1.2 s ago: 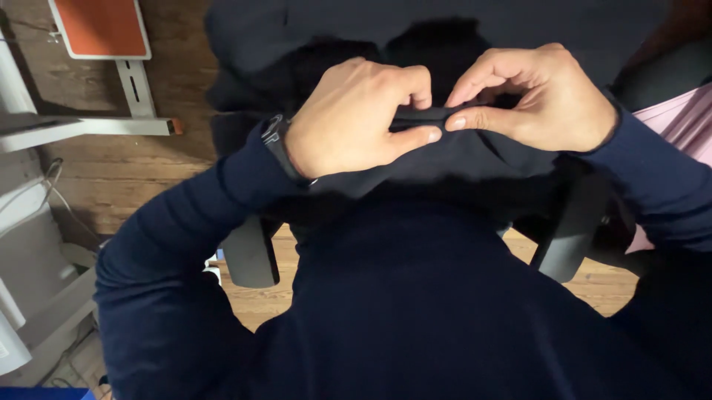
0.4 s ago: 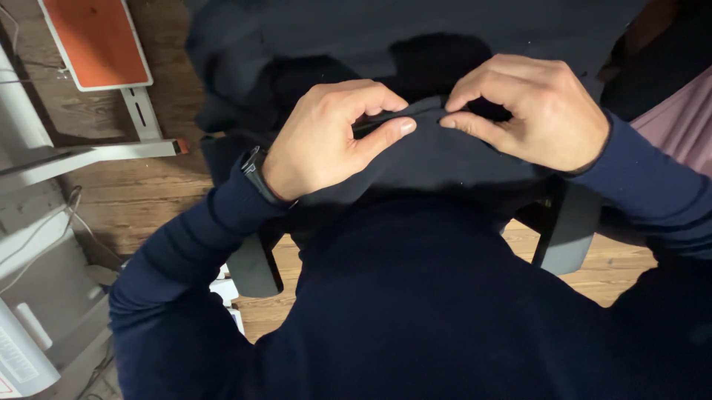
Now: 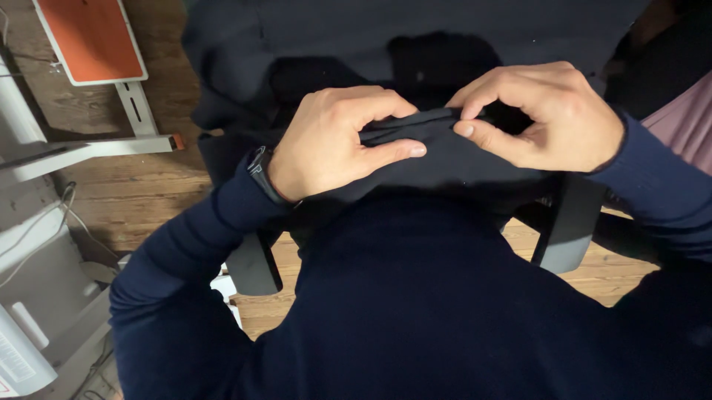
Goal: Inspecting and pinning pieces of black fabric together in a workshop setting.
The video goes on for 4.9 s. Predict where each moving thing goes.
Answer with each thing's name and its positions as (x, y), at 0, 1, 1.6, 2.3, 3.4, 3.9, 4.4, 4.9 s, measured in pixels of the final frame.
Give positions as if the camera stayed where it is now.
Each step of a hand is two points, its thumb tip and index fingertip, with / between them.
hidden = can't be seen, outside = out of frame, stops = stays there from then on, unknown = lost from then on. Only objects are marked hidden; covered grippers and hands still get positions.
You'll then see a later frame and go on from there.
black fabric piece: (423, 158) (424, 161) (403, 150) (378, 160) (434, 140) (420, 156) (423, 170) (432, 153)
left hand: (422, 151)/(415, 122) (419, 145)/(410, 132) (340, 163)/(329, 107) (238, 188)/(206, 161) (206, 227)/(155, 214) (275, 221)/(256, 191) (304, 250)/(283, 227) (272, 233)/(266, 224)
right hand: (462, 133)/(470, 116) (459, 136)/(468, 107) (443, 109)/(444, 97) (473, 92)/(469, 80) (667, 65)/(676, 68) (607, 83)/(614, 85) (600, 101)/(613, 101) (630, 62)/(635, 64)

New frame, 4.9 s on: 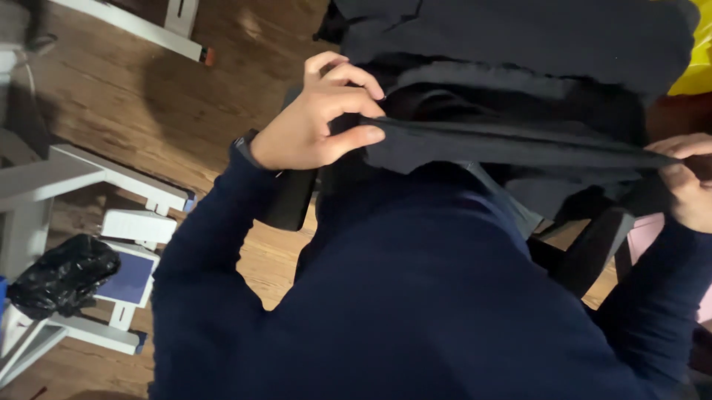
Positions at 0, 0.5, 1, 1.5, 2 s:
black fabric piece: (517, 153) (492, 138) (457, 107) (419, 109) (407, 111)
left hand: (376, 143)/(372, 133) (328, 73)/(349, 80) (318, 32)/(318, 46) (335, 53)/(340, 52) (338, 71)/(339, 65)
right hand: (668, 160)/(670, 163) (636, 137)/(632, 135) (553, 88)/(555, 72) (391, 64)/(393, 44) (389, 81)/(395, 66)

